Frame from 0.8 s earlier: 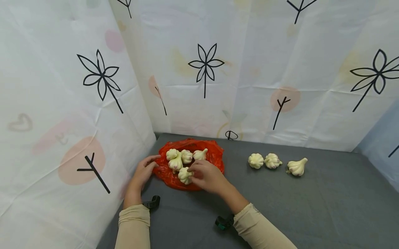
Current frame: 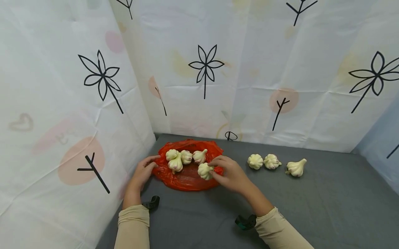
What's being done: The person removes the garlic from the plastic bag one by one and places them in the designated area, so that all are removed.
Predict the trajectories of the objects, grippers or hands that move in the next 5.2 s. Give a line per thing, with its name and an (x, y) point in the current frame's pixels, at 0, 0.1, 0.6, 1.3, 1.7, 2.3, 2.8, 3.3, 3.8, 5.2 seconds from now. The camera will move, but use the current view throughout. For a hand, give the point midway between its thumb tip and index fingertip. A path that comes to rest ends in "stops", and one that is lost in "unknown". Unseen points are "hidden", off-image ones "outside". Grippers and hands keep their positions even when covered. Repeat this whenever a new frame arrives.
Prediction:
white garlic bulb: (206, 171) (211, 170) (230, 165) (268, 160) (284, 157) (308, 156) (323, 163) (318, 169) (316, 170) (311, 171)
right hand: (208, 172) (213, 171) (235, 166) (274, 160) (290, 156) (317, 154) (332, 160) (325, 166) (322, 167) (310, 168)

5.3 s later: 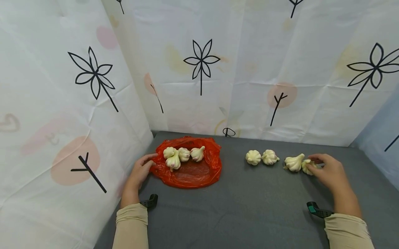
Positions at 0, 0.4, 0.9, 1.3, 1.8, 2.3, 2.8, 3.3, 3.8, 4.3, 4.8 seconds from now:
right hand: (308, 163) (307, 163) (307, 164) (308, 164) (306, 160) (270, 152) (218, 159) (203, 154) (200, 151) (199, 156) (200, 155)

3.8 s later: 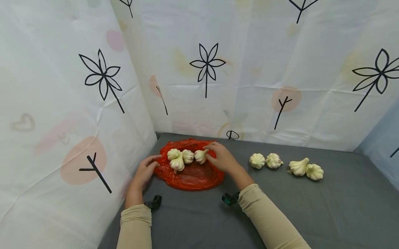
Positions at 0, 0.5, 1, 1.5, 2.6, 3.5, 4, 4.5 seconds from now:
purple-tinged garlic bulb: (201, 156) (200, 157) (203, 160) (206, 160) (262, 173) (312, 178) (317, 184) (317, 186)
right hand: (204, 153) (203, 158) (204, 157) (209, 159) (270, 171) (323, 175) (326, 179) (325, 181)

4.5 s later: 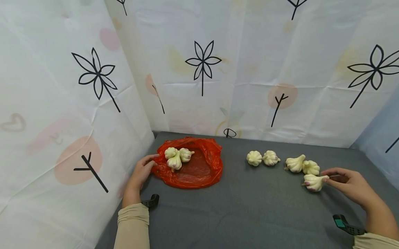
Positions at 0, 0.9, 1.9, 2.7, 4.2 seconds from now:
right hand: (321, 178) (325, 179) (295, 160) (237, 155) (187, 156)

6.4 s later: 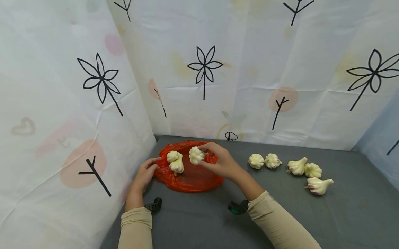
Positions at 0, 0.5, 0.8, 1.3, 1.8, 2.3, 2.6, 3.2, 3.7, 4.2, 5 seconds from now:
white garlic bulb: (197, 156) (216, 161) (226, 164) (244, 170) (263, 172) (280, 171) (287, 173) (292, 176) (293, 177) stops
right hand: (198, 158) (216, 164) (227, 167) (244, 173) (263, 173) (278, 171) (283, 173) (287, 175) (287, 177) stops

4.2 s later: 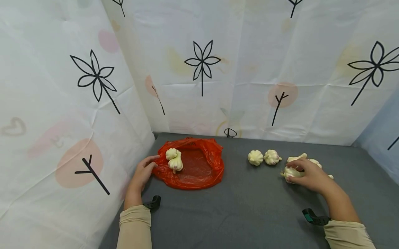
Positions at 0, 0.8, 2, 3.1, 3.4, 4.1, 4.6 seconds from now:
right hand: (286, 173) (286, 175) (285, 173) (244, 162) (230, 161) (205, 158) (191, 157)

